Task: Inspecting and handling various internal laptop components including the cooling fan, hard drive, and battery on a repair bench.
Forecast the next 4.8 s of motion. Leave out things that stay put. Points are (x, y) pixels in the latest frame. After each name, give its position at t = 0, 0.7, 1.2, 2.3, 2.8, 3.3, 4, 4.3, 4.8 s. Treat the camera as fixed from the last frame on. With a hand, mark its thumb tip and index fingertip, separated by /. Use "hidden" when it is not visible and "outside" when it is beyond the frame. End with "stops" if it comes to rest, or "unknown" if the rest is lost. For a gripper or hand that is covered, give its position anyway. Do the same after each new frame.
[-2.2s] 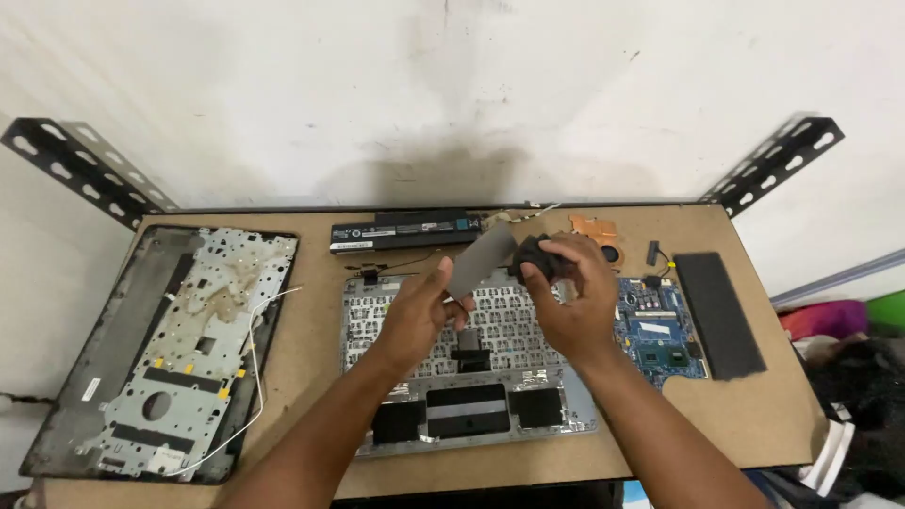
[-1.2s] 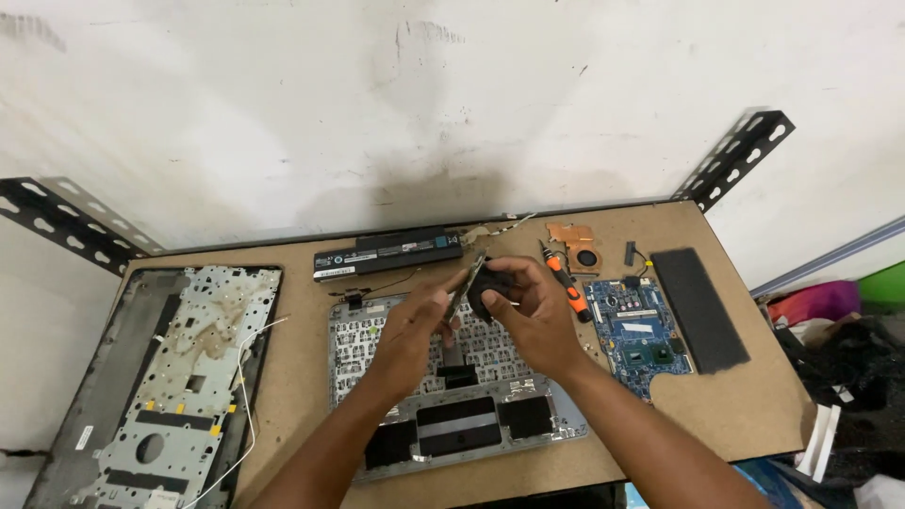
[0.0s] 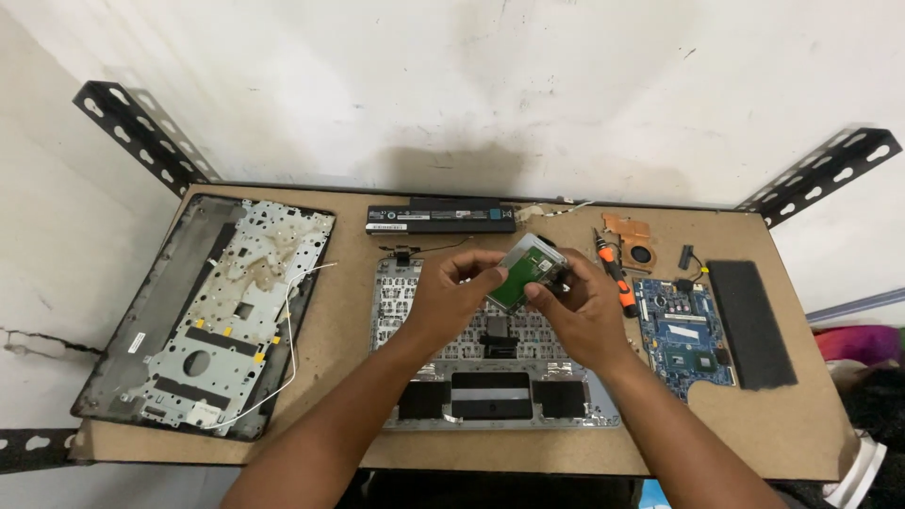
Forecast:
dark gray cleaning cloth: (560, 283) (561, 287) (564, 284) (562, 286) (572, 265) (592, 275) (579, 290) stops
right hand: (524, 284)/(533, 258) (526, 285)/(536, 260) (526, 289)/(536, 260) (529, 287)/(541, 261) (556, 274)/(570, 244) (582, 275)/(576, 253) (546, 271)/(556, 259) (549, 270)/(561, 261) (554, 269)/(562, 259)

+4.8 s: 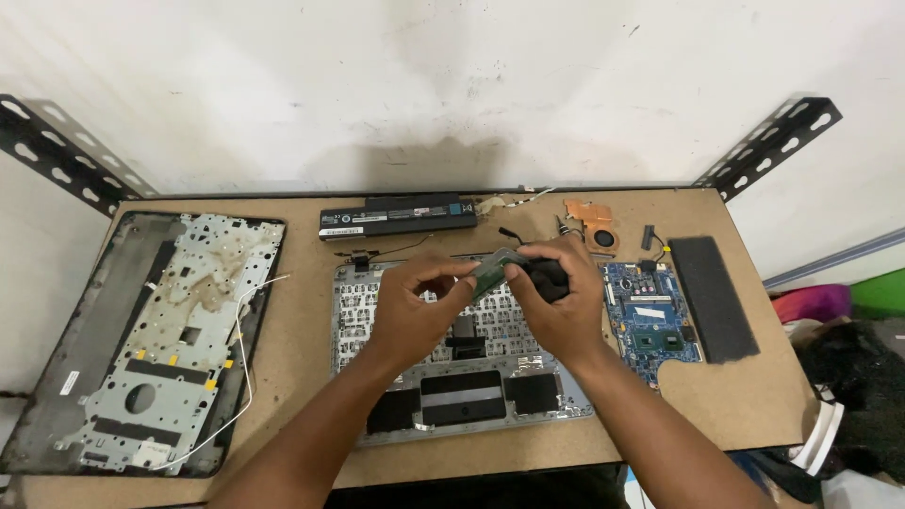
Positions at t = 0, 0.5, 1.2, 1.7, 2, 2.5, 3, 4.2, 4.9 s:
dark gray cleaning cloth: (546, 279) (547, 291) (538, 289) (541, 289) (540, 289) (540, 289) (544, 283) (546, 283) (535, 295)
right hand: (513, 262)/(521, 251) (519, 263)/(516, 263) (509, 262)/(503, 259) (513, 260)/(510, 265) (512, 262)/(511, 268) (508, 263)/(513, 265) (514, 262)/(519, 249) (513, 264)/(518, 256) (509, 269)/(506, 261)

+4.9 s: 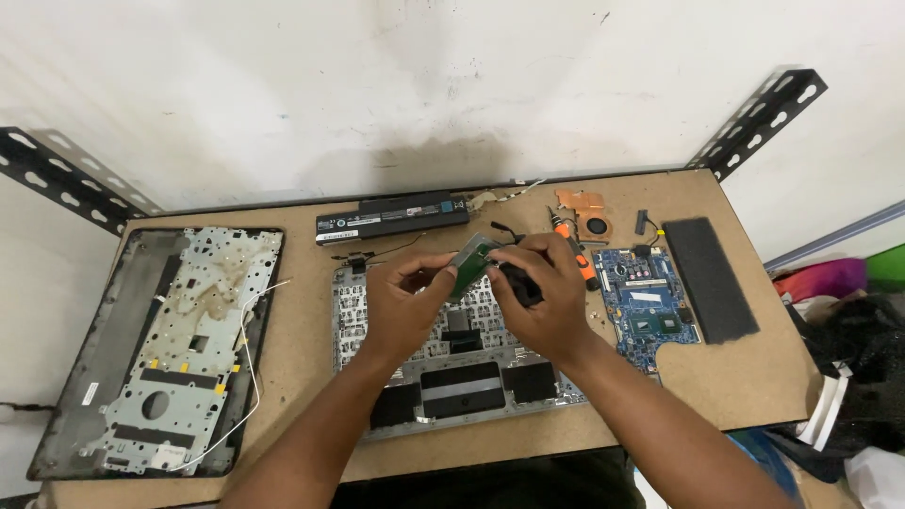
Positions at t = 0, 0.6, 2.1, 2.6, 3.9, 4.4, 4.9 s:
right hand: (494, 261)/(490, 253) (492, 260)/(493, 255) (496, 260)/(504, 248) (498, 260)/(505, 253) (495, 263)/(494, 257) (496, 260)/(499, 246) (492, 264)/(510, 256)

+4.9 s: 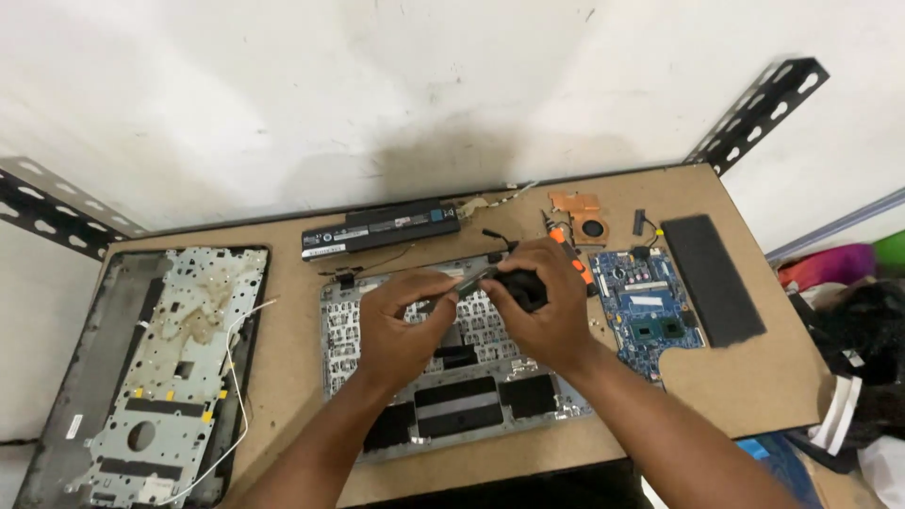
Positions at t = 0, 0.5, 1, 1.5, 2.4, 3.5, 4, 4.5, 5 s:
laptop touchpad module with green circuit board: (470, 284) (469, 286) (471, 287) (470, 286) (462, 294) (453, 269) (469, 265) (468, 270) (469, 278)
dark gray cleaning cloth: (523, 288) (529, 284) (529, 286) (530, 284) (524, 289) (524, 274) (472, 291) (519, 272) (486, 256)
left hand: (453, 291)/(458, 277) (452, 288)/(459, 272) (453, 291)/(461, 273) (457, 289)/(461, 274) (445, 293)/(453, 277) (435, 281)/(441, 252) (438, 277)/(460, 253) (435, 271)/(453, 251) (461, 307)/(457, 253)
right hand: (481, 278)/(499, 269) (487, 278)/(507, 271) (486, 280)/(508, 274) (489, 284)/(504, 271) (486, 283)/(497, 271) (482, 264)/(507, 252) (452, 285)/(447, 282) (479, 265)/(496, 250) (484, 259)/(478, 246)

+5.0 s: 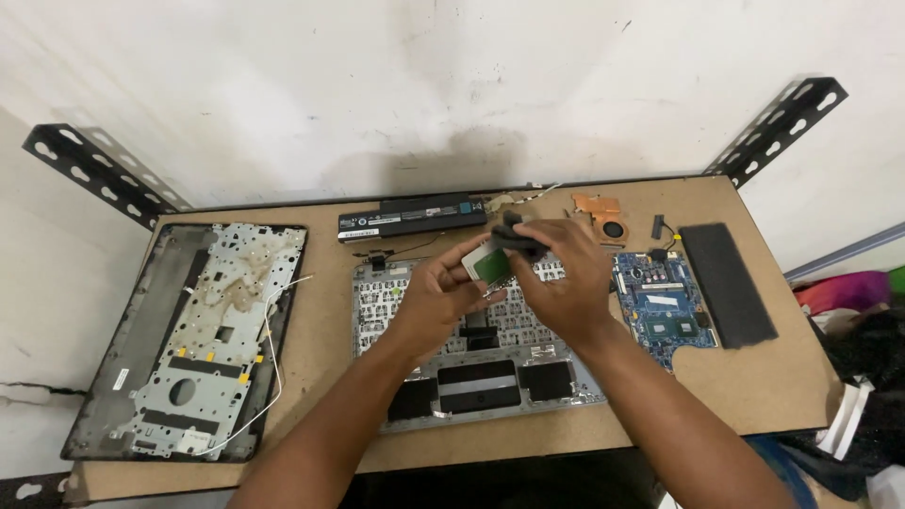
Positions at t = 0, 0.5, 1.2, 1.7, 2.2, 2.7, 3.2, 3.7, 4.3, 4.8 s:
laptop touchpad module with green circuit board: (498, 262) (504, 251) (496, 255) (493, 259) (492, 267) (495, 266) (500, 268) (483, 260) (482, 255) (468, 245)
dark gray cleaning cloth: (518, 239) (490, 272) (564, 225) (563, 223) (544, 245) (575, 227) (564, 237) (540, 240) (571, 223) (563, 228)
left hand: (489, 287)/(488, 239) (489, 288)/(493, 244) (475, 266)/(480, 239) (468, 254)/(474, 240) (482, 260)/(489, 244) (477, 260)/(484, 245) (482, 264)/(488, 250) (465, 254)/(471, 241) (469, 254)/(471, 245) (452, 244)/(449, 243)
right hand: (515, 243)/(511, 229) (482, 269)/(482, 268) (551, 225)/(574, 212) (551, 231)/(580, 194) (515, 251)/(528, 224) (550, 229)/(557, 218) (541, 240)/(550, 234) (522, 246)/(518, 248) (553, 225)/(549, 230) (554, 226)/(557, 222)

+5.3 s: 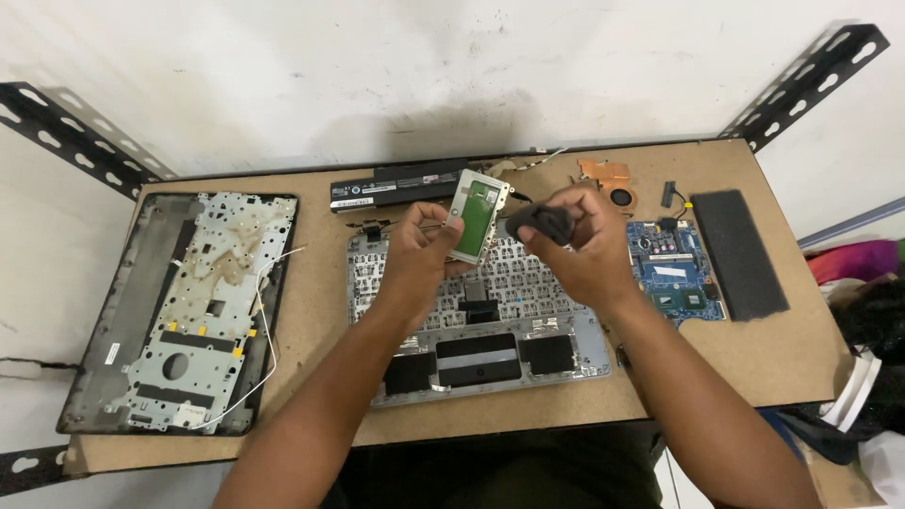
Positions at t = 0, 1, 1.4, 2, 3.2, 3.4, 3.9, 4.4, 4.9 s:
laptop touchpad module with green circuit board: (475, 218) (477, 220) (469, 217) (454, 218) (456, 236) (458, 235) (455, 230) (456, 226) (479, 228)
dark gray cleaning cloth: (542, 225) (521, 240) (492, 266) (525, 242) (517, 253) (513, 267) (514, 253) (518, 237) (532, 222)
left hand: (458, 220)/(450, 219) (458, 223)/(451, 223) (454, 228)/(448, 226) (455, 228)/(455, 208) (469, 238)/(452, 213) (472, 237)/(459, 216) (470, 236)/(454, 215) (437, 208)/(441, 199) (467, 235)/(469, 219)
right hand: (531, 228)/(550, 212) (502, 245)/(522, 230) (482, 267)/(488, 255) (513, 239)/(541, 245) (500, 248)/(521, 252) (500, 264)/(519, 269) (497, 255)/(516, 252) (501, 241)/(527, 236) (520, 221)/(537, 228)

